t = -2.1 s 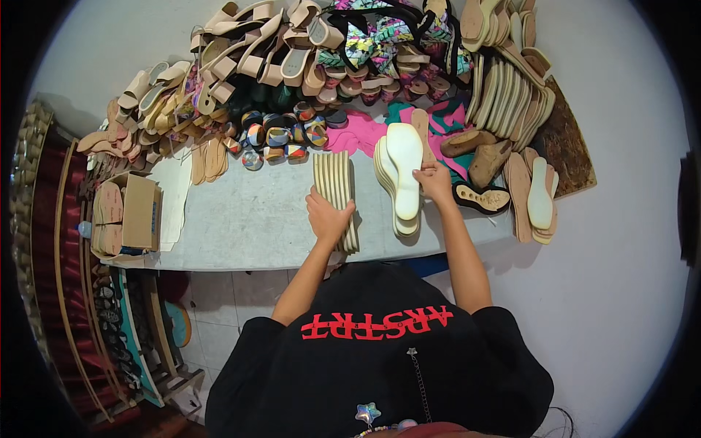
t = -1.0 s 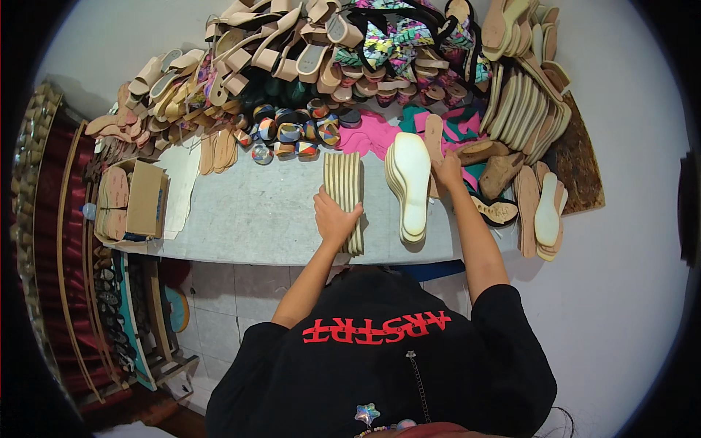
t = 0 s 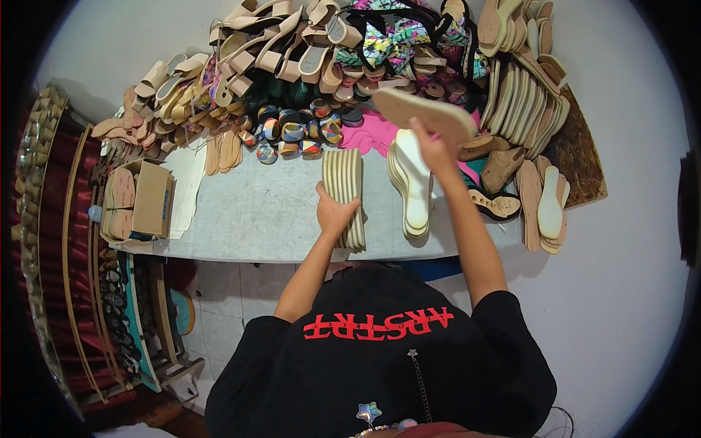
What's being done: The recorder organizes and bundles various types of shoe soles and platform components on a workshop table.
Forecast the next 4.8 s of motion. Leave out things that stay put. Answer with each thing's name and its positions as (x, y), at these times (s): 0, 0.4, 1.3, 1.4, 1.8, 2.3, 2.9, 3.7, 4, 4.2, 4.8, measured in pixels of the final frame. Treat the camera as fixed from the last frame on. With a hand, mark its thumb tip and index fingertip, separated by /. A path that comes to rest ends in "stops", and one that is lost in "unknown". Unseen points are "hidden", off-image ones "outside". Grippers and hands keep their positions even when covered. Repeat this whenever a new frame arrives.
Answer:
stack of cream soles with striped edges: (344, 195) (333, 194) (336, 195) (337, 195) (336, 193) (337, 190) (364, 182) (335, 180) (325, 180) (333, 182) (357, 182)
tan-faced cream sole: (425, 116) (354, 190) (351, 197) (351, 197) (354, 196) hidden hidden hidden hidden hidden hidden
left hand: (356, 200)/(322, 184) (344, 201)/(314, 181) (342, 196)/(313, 180) (343, 195)/(314, 181) (356, 198)/(310, 179) (352, 201)/(308, 176) (376, 195)/(336, 165) (318, 185)/(346, 168) (332, 179)/(357, 166) (331, 180)/(364, 172) (367, 192)/(328, 164)
right hand: (413, 128)/(418, 113) (366, 206)/(354, 183) (347, 211)/(357, 187) (347, 210)/(356, 186) (348, 214)/(357, 199) (403, 187)/(403, 180) (530, 220)/(543, 219) (539, 216)/(560, 216) (503, 205)/(519, 199) (500, 207)/(513, 200) (510, 212)/(546, 206)

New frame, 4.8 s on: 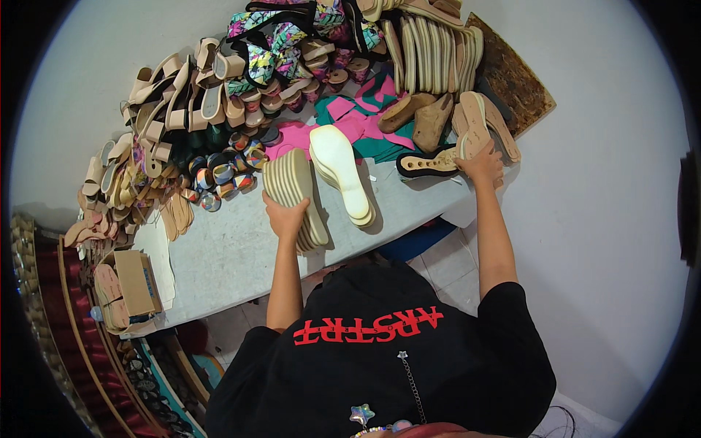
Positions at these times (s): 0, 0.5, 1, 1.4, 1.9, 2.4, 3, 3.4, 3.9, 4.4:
left hand: (306, 201)/(262, 190) (322, 203)/(271, 186) (320, 202)/(271, 188) (318, 202)/(269, 189) (320, 202)/(270, 189) (318, 202)/(271, 189) (319, 205)/(271, 191) (319, 203)/(271, 189) stops
right hand: (458, 162)/(494, 141) (461, 158)/(497, 139) (473, 147)/(499, 132) (342, 181)/(366, 164) (340, 187)/(351, 192) (325, 199)/(359, 186) (342, 185)/(342, 188) (343, 184)/(345, 190) (338, 188)/(369, 161) (347, 197)/(357, 162)

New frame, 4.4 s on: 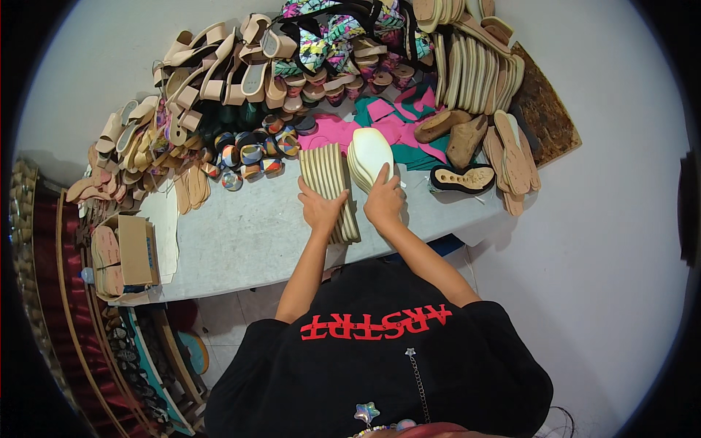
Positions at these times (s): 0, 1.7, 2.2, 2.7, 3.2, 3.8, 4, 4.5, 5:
white-faced cream sole: hidden (516, 149) (516, 149) (514, 145) (532, 155) (523, 145) (514, 145) stops
tan and white sole: (513, 152) (497, 132) (469, 140) stops
right hand: (374, 199)/(390, 166) (499, 156)/(494, 147) (454, 175)/(484, 154) (494, 160)/(523, 157) (533, 169)/(527, 168) (521, 164)/(529, 158) (506, 174)/(534, 159) (513, 192)/(524, 171) (501, 188)/(524, 168)

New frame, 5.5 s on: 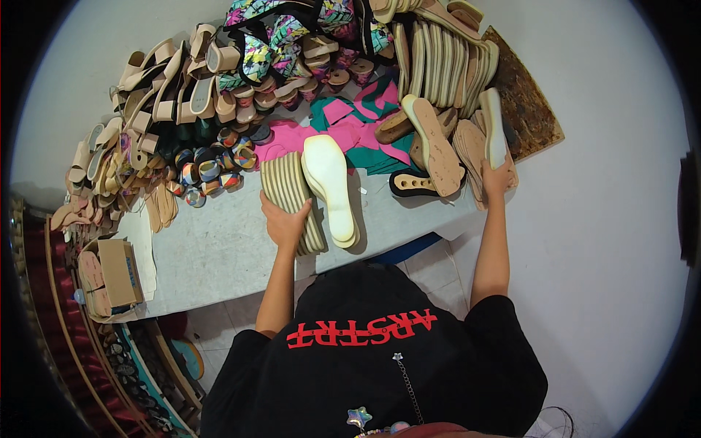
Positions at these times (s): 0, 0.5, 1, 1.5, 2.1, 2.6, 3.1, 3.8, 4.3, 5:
stack of cream soles with striped edges: (292, 201) (293, 201) (292, 201) (292, 200) (292, 201) (287, 206) (257, 219) (267, 220) (280, 215) (276, 216)
white-faced cream sole: (494, 131) (436, 127) (441, 121) (433, 130) (429, 128) (357, 180) (274, 226) (289, 218) (298, 213) (289, 217)
right hand: (481, 165)/(508, 161) (429, 169)/(462, 149) (439, 153)/(467, 141) (440, 171)/(473, 148) (472, 148)/(489, 138) (376, 132)/(382, 109) (264, 204)/(287, 167) (286, 211)/(299, 193) (299, 212)/(308, 197) (292, 239)/(294, 222)

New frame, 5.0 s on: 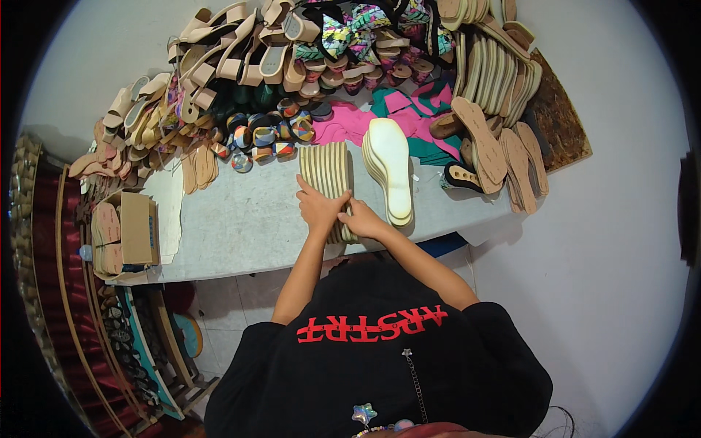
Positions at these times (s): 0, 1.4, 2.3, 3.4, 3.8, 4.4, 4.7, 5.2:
stack of cream soles with striped edges: (328, 191) (341, 182) stops
tan and white sole: (481, 140) (465, 127) (402, 166) (397, 171) (397, 171) (397, 171) (397, 171) hidden
tan and white sole: hidden (487, 148) (487, 148) (485, 115) (425, 91) (382, 120) (421, 124) (396, 165)
left hand: (349, 194)/(297, 177) (358, 189)/(310, 167) stops
right hand: (340, 215)/(343, 200) (467, 157)/(490, 143) (402, 117)/(407, 113) (481, 144)/(495, 133) (450, 133)/(455, 120) (436, 125)/(461, 109) (464, 92)/(471, 90) (385, 119)/(390, 112)

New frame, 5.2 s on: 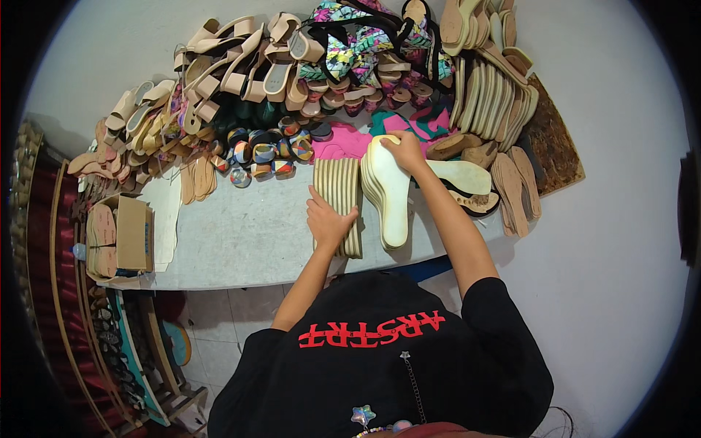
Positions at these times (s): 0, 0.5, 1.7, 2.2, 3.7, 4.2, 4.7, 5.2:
stack of cream soles with striped edges: (337, 205) (336, 205) (312, 213) (309, 213) (313, 218) (314, 213) (301, 217) (294, 218)
stack of white-faced soles: (383, 195) (383, 195) (383, 195) (383, 195) (387, 199) (376, 196) (359, 201) (346, 210)
tan and white sole: (391, 189) (391, 195) (391, 195) (391, 195) (393, 194) (372, 194) (347, 203) (325, 215)
white-faced cream sole: (452, 175) (445, 170) (332, 257) (319, 233) (326, 229) hidden hidden hidden
left hand: (353, 209)/(309, 189) (352, 210)/(309, 189) (321, 221)/(281, 194) (324, 223)/(282, 195) (333, 225)/(282, 202) (336, 226)/(283, 197) (321, 220)/(268, 206) (316, 222)/(263, 213)
right hand: (381, 143)/(387, 135) (463, 164)/(489, 164) (365, 178)/(352, 172) (326, 195)/(343, 170) (399, 192)/(402, 204) (367, 207)/(383, 207) (346, 219)/(393, 198) (328, 226)/(376, 195)

